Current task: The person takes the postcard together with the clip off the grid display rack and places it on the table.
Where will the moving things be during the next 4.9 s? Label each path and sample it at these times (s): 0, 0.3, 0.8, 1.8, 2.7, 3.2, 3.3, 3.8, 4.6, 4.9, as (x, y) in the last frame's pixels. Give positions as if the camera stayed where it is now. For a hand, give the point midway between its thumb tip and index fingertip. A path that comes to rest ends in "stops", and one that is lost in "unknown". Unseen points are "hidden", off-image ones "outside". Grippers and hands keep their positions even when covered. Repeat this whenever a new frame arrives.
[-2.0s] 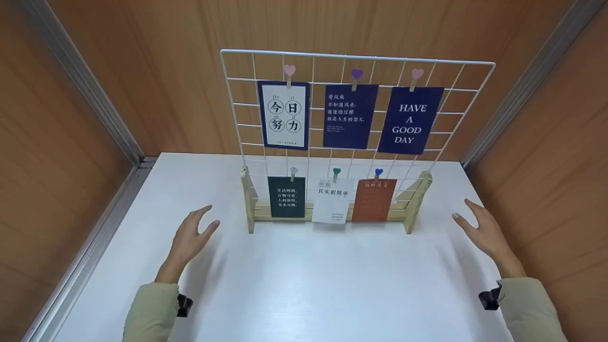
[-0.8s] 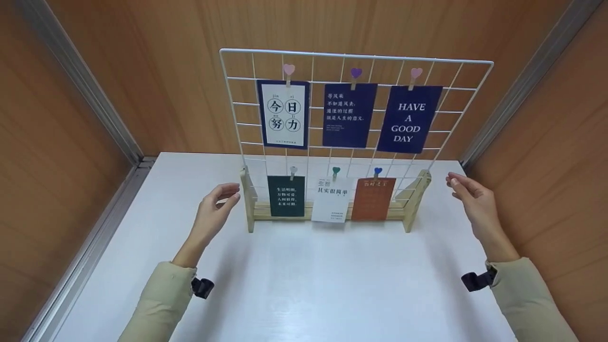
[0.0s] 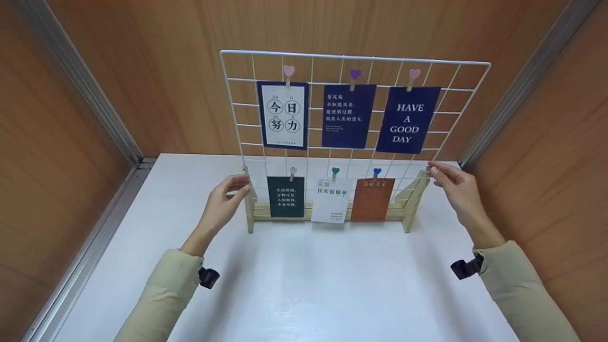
left hand: (245, 182) (246, 177) (252, 170) (255, 153) (261, 144) (262, 143) (262, 142) (263, 140) (262, 143) (261, 144)
right hand: (428, 166) (418, 159) (402, 146) (365, 121) (316, 89) (302, 81) (297, 77) (289, 74) (283, 69) (282, 69)

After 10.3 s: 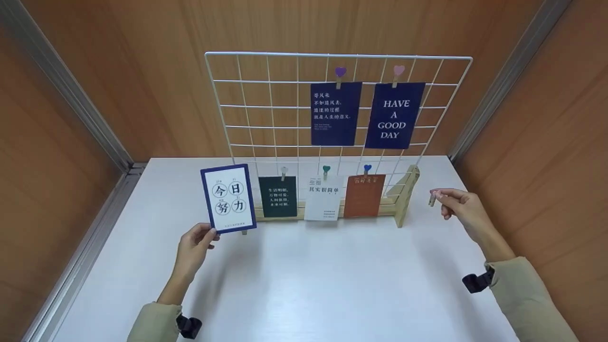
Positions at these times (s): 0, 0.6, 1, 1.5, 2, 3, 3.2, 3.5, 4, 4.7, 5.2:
white postcard with blue border: (229, 199) (214, 210) (206, 217) (202, 224) (197, 232) (184, 246) (184, 248) (182, 252) (181, 255) stops
pink heart clip: (433, 198) (446, 213) (451, 220) (453, 227) (456, 234) (461, 248) (462, 251) (461, 256) (457, 260) stops
left hand: (211, 228) (196, 240) (190, 247) (186, 254) (179, 261) (163, 275) (162, 277) (158, 279) (157, 282) (154, 280) (175, 239)
right hand: (429, 195) (443, 211) (448, 218) (451, 224) (453, 231) (455, 247) (455, 250) (456, 255) (456, 258) (462, 253) (460, 232)

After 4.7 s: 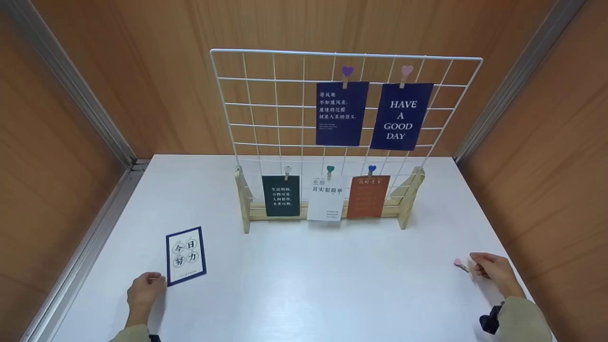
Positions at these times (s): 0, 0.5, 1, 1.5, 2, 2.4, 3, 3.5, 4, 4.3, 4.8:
left hand: (156, 277) (177, 237) (213, 218) (227, 214) (240, 210) (248, 208) (255, 203) (261, 197) (268, 194) (271, 191) (278, 185)
right hand: (466, 256) (465, 235) (458, 220) (451, 211) (443, 205) (436, 201) (430, 193) (425, 185) (418, 173) (413, 167) (405, 161)

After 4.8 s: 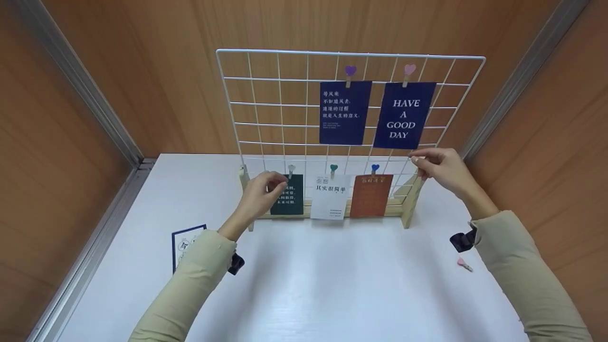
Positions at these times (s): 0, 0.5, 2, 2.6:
left hand: (282, 183) (291, 176) (311, 147) (316, 142)
right hand: (408, 159) (404, 148) (371, 107) (360, 91)

